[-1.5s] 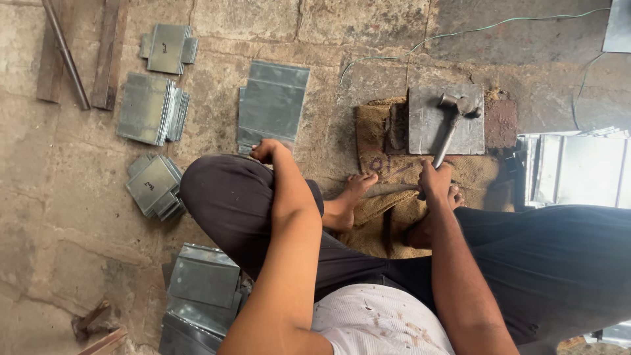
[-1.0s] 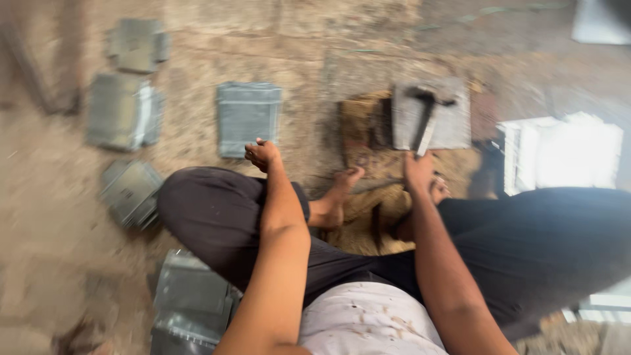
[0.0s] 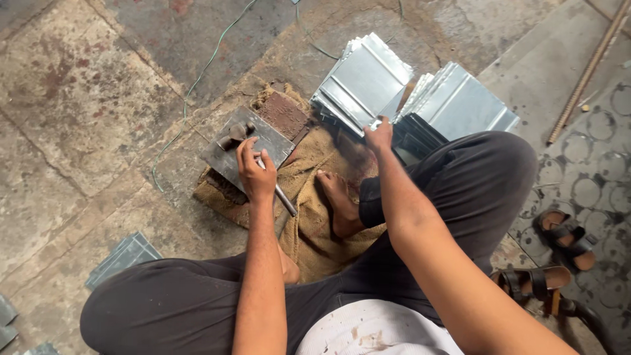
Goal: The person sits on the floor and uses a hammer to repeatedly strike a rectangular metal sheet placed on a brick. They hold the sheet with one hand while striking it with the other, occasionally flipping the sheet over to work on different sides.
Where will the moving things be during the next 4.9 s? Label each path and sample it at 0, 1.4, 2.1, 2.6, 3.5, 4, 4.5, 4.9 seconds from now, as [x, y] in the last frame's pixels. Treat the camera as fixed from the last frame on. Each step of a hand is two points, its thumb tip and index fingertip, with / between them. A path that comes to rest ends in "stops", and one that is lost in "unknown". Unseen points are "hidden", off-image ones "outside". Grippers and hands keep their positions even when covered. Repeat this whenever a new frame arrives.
metal hammer: [262, 165] [262, 165] [262, 165] [262, 165] [302, 113] [307, 148] [344, 177] [378, 269]
ridged rectangular metal sheet: [365, 84] [365, 85] [305, 51] [254, 179] [233, 154] [238, 145] stops
left hand: [262, 151]/[255, 139] [267, 159]/[260, 152] [258, 151]/[260, 150] [238, 179]/[220, 195] [233, 158]/[205, 168] [236, 150]/[212, 159] [232, 155]/[208, 163] [231, 152]/[206, 159]
right hand: [364, 124]/[381, 113] [344, 127]/[347, 112] [374, 22]/[371, 5] [308, 152]/[307, 142] [325, 155]/[330, 149] [325, 158]/[332, 173] [364, 190]/[353, 190] [395, 234]/[373, 198]

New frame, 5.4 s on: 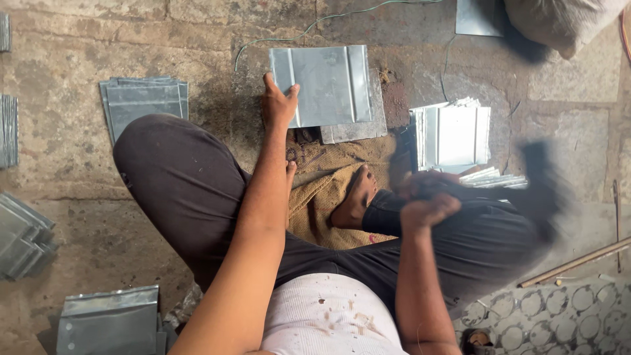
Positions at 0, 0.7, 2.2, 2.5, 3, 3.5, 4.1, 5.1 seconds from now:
metal hammer: [488, 193] [381, 141] [364, 133] [377, 136] [386, 130] [374, 143] [570, 256] [402, 132]
ridged rectangular metal sheet: [320, 86] [320, 80] [324, 90] [327, 91] [330, 86] [334, 90] [335, 89] [338, 93]
left hand: [296, 86]/[270, 73] [280, 72]/[274, 67] [283, 95]/[264, 86] [336, 88]/[323, 67] [344, 85]/[345, 69] [344, 87]/[343, 68] [347, 89]/[346, 67] [345, 87]/[349, 67]
right hand: [442, 200]/[424, 182] [374, 163]/[374, 174] [363, 158]/[362, 164] [371, 156]/[364, 164] [379, 161]/[376, 170] [371, 166]/[366, 180] [510, 227]/[490, 193] [398, 162]/[388, 176]

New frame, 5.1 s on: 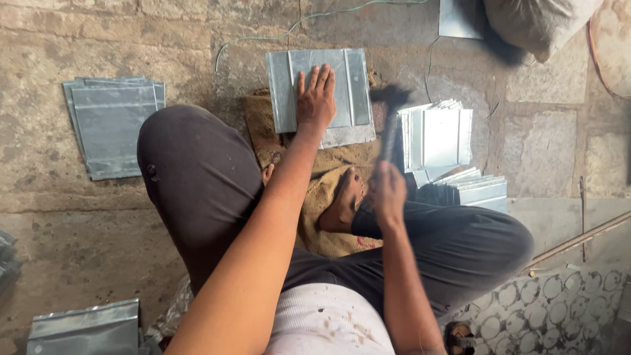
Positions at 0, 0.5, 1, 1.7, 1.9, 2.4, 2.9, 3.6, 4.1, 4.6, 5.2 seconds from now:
metal hammer: [388, 133] [435, 179] [596, 231] [571, 172] [496, 183] [373, 153] [564, 204] [550, 160] [384, 140] [528, 220] [585, 231]
ridged rectangular metal sheet: [318, 90] [320, 87] [319, 85] [320, 80] [322, 86] [324, 91] [325, 101] [327, 105] stops
left hand: [326, 84]/[331, 63] [333, 82]/[333, 58] [333, 80]/[326, 56] [328, 91]/[327, 64] [321, 86]/[325, 67] [329, 79]/[322, 51] [330, 85]/[323, 59] [331, 88]/[327, 63] [328, 89]/[324, 65] [331, 89]/[328, 65] [330, 91]/[328, 67]
right hand: [383, 162]/[373, 176] [402, 187]/[393, 182] [585, 254]/[568, 206] [513, 184]/[498, 165] [429, 169]/[419, 162] [369, 181]/[364, 191] [486, 213]/[472, 193] [484, 196]/[460, 191] [387, 169]/[379, 186] [477, 200]/[458, 182] [533, 226]/[504, 195]

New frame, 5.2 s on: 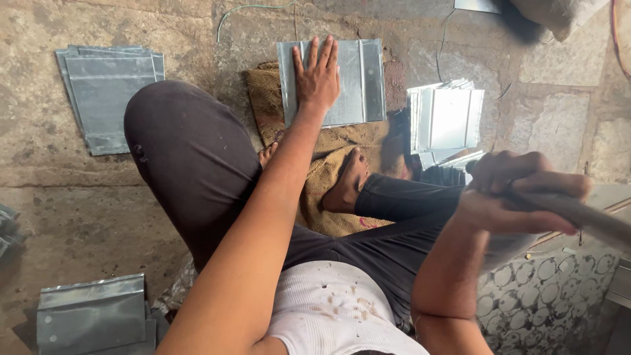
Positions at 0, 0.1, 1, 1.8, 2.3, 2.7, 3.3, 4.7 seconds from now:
metal hammer: [596, 219] [544, 212] [378, 114] [395, 103] [425, 117] [603, 154] [511, 75] [518, 63]
left hand: [335, 65]/[335, 39] [336, 64]/[336, 38] [334, 66]/[334, 40] [330, 68]/[333, 40] [331, 80]/[335, 50] stops
right hand: [543, 213]/[514, 180] [472, 180]/[454, 162] [384, 146]/[377, 155] [396, 139]/[384, 155] [412, 147]/[406, 141] [536, 163]/[513, 145] [473, 141]/[455, 142] [463, 131]/[448, 134]

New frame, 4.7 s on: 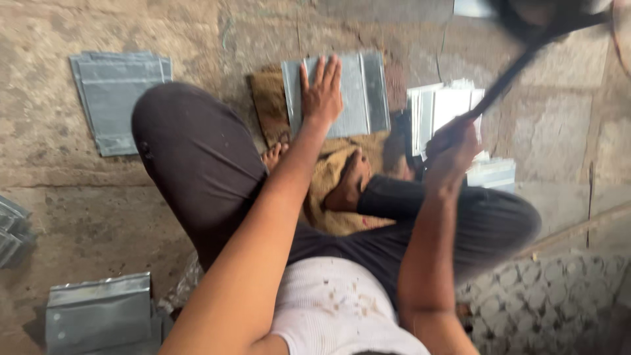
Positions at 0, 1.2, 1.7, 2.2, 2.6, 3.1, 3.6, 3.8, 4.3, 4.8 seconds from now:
metal hammer: [513, 71] [457, 131] [582, 156] [441, 65] [514, 173] [567, 104] [425, 65] [454, 101] [432, 101] [481, 119]
ridged rectangular metal sheet: [335, 97] [342, 106] [342, 108] [339, 105] [343, 106] [341, 107] [338, 107] [340, 110] [342, 102] [338, 102]
left hand: [335, 94]/[339, 67] [337, 96]/[343, 70] [337, 99]/[344, 72] [339, 101]/[342, 73] [341, 97]/[349, 71] [338, 99]/[342, 73] [339, 102]/[341, 75] [338, 101]/[341, 75] [338, 96]/[341, 68] [311, 83]/[279, 77]
right hand: [462, 136]/[448, 140] [433, 147]/[427, 139] [563, 171]/[528, 137] [435, 129]/[420, 139] [463, 155]/[461, 130] [523, 133]/[490, 111] [423, 118]/[405, 133] [416, 135]/[400, 137] [404, 136]/[391, 142] [462, 153]/[441, 156]

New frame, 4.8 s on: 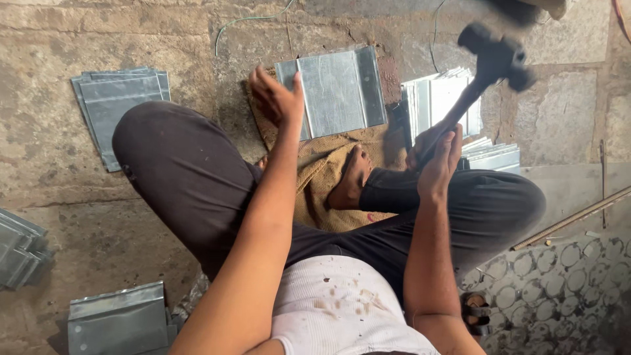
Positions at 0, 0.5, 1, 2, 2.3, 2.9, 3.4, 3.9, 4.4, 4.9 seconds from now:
metal hammer: [468, 97] [548, 166] [454, 69] [379, 99] [423, 83] [372, 115] [367, 115] [365, 116] [369, 126] [473, 109]
ridged rectangular metal sheet: [331, 93] [320, 77] [318, 77] [320, 72] [319, 64] [320, 68] [315, 63] [315, 68] [314, 72] [309, 69]
left hand: [302, 75]/[270, 72] [298, 67]/[269, 62] [297, 75]/[267, 70] [296, 64]/[268, 62] [295, 58]/[267, 54] [298, 56]/[267, 50] [291, 57]/[266, 55] [291, 58]/[261, 54] [290, 59]/[254, 46] [289, 53]/[261, 37]
right hand: [451, 133]/[431, 138] [494, 168]/[486, 141] [439, 114]/[422, 119] [390, 121]/[386, 123] [405, 121]/[396, 128] [381, 131]/[379, 136] [377, 139]/[375, 140] [378, 135]/[376, 143] [374, 145]/[369, 152] [437, 142]/[422, 132]

